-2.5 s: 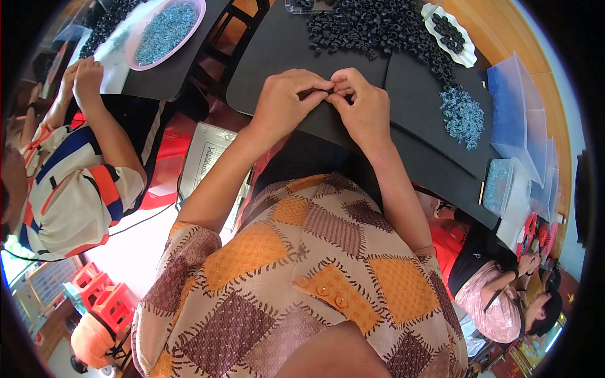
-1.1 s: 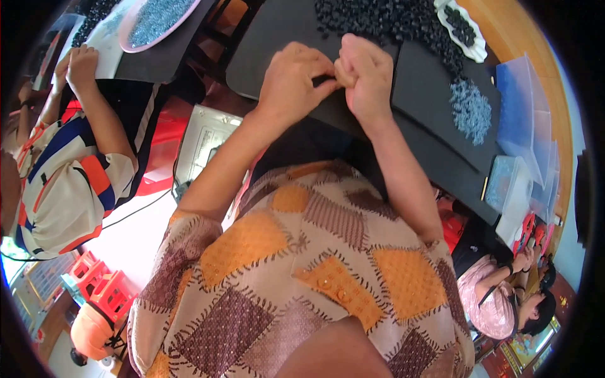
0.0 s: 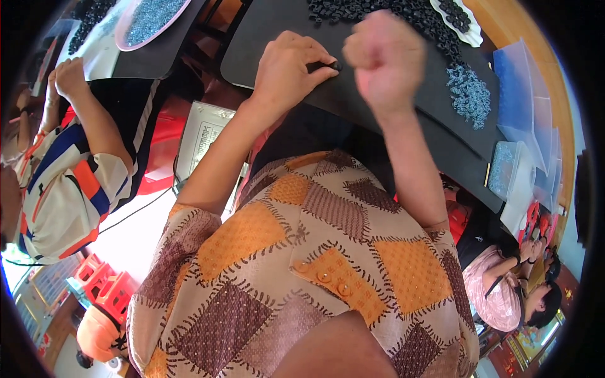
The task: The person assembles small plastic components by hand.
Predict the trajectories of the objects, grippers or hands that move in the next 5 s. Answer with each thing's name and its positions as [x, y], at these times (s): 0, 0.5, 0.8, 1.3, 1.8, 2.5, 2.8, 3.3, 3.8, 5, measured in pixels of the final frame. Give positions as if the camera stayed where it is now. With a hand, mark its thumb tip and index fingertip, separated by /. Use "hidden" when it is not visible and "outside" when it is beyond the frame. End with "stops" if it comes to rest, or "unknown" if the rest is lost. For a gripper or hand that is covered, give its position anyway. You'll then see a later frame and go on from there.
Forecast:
black plastic ring cap: [336, 66] [340, 64] [344, 65] [360, 66] [372, 73] [365, 79] [367, 79] [373, 75] [366, 79] [352, 69]
left hand: [331, 72]/[330, 61] [335, 70]/[334, 59] [335, 69]/[332, 58] [348, 65]/[357, 65] [356, 68]/[367, 75] [355, 70]/[364, 60] [355, 71]/[372, 65] [363, 88]/[369, 62] [368, 87]/[368, 70] [347, 70]/[347, 54]
right hand: [353, 29]/[351, 55] [393, 41]/[391, 47] [352, 78]/[350, 52] [352, 77]/[353, 51] [360, 90]/[360, 63] [358, 91]/[357, 68] [359, 90]/[357, 68] [389, 75]/[364, 68] [381, 73]/[361, 73] [353, 79]/[351, 57]

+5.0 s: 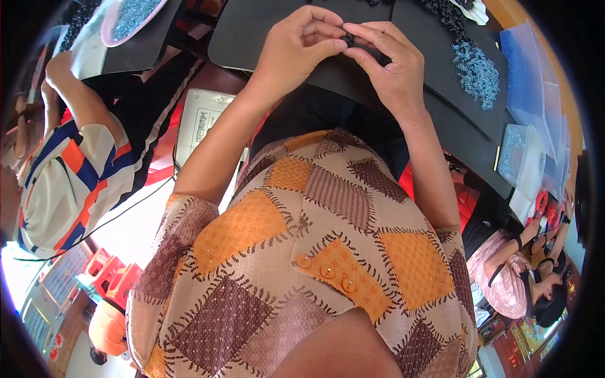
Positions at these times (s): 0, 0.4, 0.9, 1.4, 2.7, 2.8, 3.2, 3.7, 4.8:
left hand: [342, 41]/[341, 25] [340, 34]/[335, 17] [341, 42]/[340, 26] [342, 48]/[342, 34] [336, 41]/[339, 19] [338, 43]/[341, 20] [344, 43]/[346, 21] [345, 42]/[347, 21] [351, 52]/[349, 35]
right hand: [349, 50]/[345, 27] [351, 40]/[344, 21] [355, 42]/[347, 33] [355, 50]/[350, 42] [349, 35]/[344, 25] [351, 34]/[347, 25] [365, 34]/[361, 24] [359, 37]/[358, 28] [360, 50]/[357, 43]

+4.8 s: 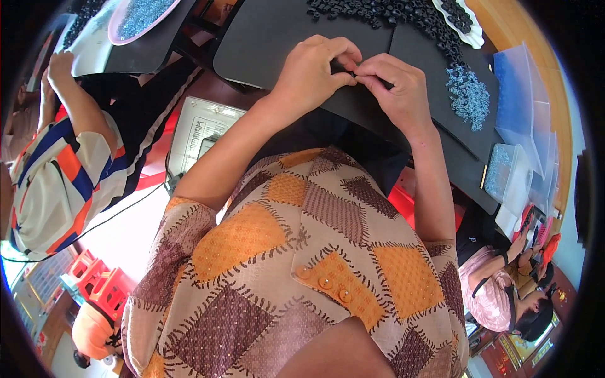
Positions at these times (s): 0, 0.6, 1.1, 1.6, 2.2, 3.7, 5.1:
black plastic ring cap: [353, 74] [350, 75] [354, 74] [360, 72] [359, 74] [354, 65] [344, 64]
left hand: [353, 77]/[352, 60] [350, 80]/[348, 67] [352, 79]/[345, 57] [359, 82]/[355, 56] [355, 82]/[354, 60] [351, 71]/[350, 56] [339, 67]/[340, 55]
right hand: [361, 76]/[359, 69] [359, 78]/[356, 71] [363, 77]/[359, 70] [369, 74]/[369, 65] [371, 75]/[372, 71] [364, 68]/[363, 61] [348, 72]/[353, 68]

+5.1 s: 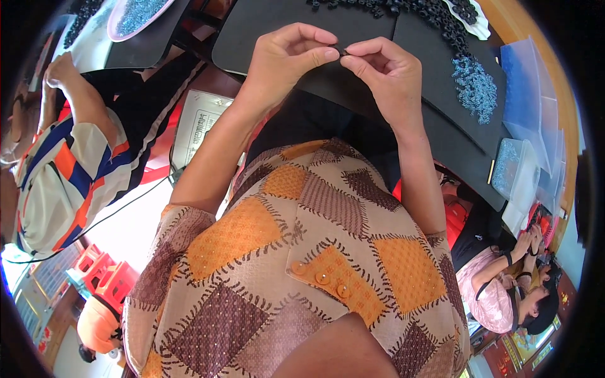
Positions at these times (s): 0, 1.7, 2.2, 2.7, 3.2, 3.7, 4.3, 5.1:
black plastic ring cap: [339, 51] [330, 50] [330, 57] [331, 57] [336, 62] [332, 53] [328, 52] [359, 41]
left hand: [333, 54]/[334, 42] [319, 54]/[326, 42] [323, 60]/[328, 48] [334, 62]/[335, 53] [339, 68]/[336, 55] [337, 60]/[333, 46] [326, 57]/[325, 46] [333, 29]/[353, 42]
right hand: [344, 60]/[349, 55] [332, 59]/[339, 50] [330, 65]/[340, 53] [337, 57]/[338, 55] [339, 62]/[340, 58] [434, 7]/[404, 42] [419, 14]/[408, 25] [355, 54]/[353, 28]

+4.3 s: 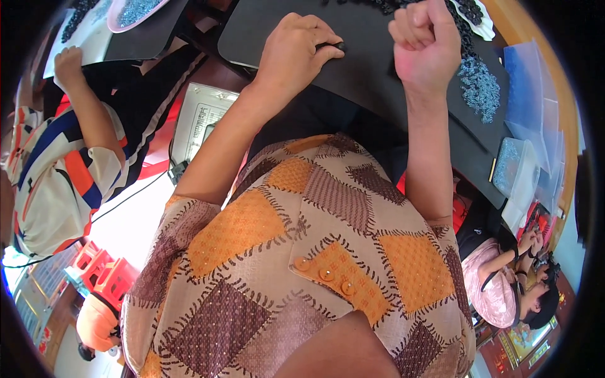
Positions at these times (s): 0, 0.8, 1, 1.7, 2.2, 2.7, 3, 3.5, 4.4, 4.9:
black plastic ring cap: [340, 46] [378, 37] [385, 42] [386, 50] [387, 51] [393, 56] [390, 57] [389, 63] [397, 68] [400, 71]
left hand: [339, 51]/[338, 40] [354, 23]/[371, 38] [364, 28]/[377, 45] [377, 50]/[382, 42] [373, 43]/[382, 35] [380, 57]/[389, 43] [382, 58]/[389, 45] [383, 60]/[384, 53] [391, 54]/[389, 48] [390, 58]/[390, 50]
right hand: [437, 17]/[426, 26] [373, 50]/[374, 24] [380, 55]/[382, 28] [403, 52]/[383, 64] [388, 62]/[400, 54] [398, 68]/[408, 68] [393, 69]/[402, 68] [388, 72]/[397, 73] [404, 77]/[398, 50] [401, 81]/[396, 60]

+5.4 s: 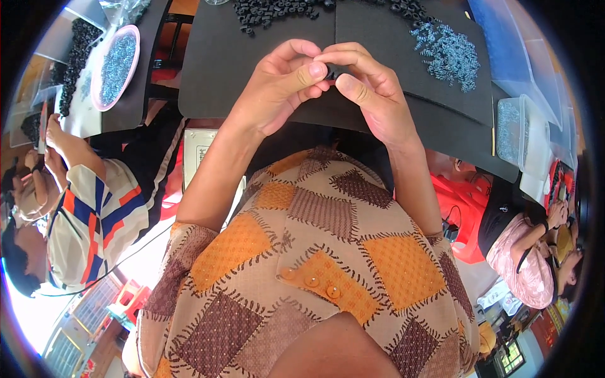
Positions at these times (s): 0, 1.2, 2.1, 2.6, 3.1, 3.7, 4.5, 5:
black plastic ring cap: [332, 73] [336, 68] [336, 81] [333, 89] hidden hidden hidden hidden
left hand: [315, 64]/[316, 53] [322, 74]/[332, 55] [327, 81]/[325, 50] [325, 90]/[326, 63] [311, 66]/[314, 46] [287, 57]/[300, 78] [385, 48]/[380, 29] [409, 30]/[408, 27]
right hand: [336, 84]/[320, 64] [340, 77]/[346, 66] [345, 87]/[333, 72] [338, 97]/[329, 82] unknown

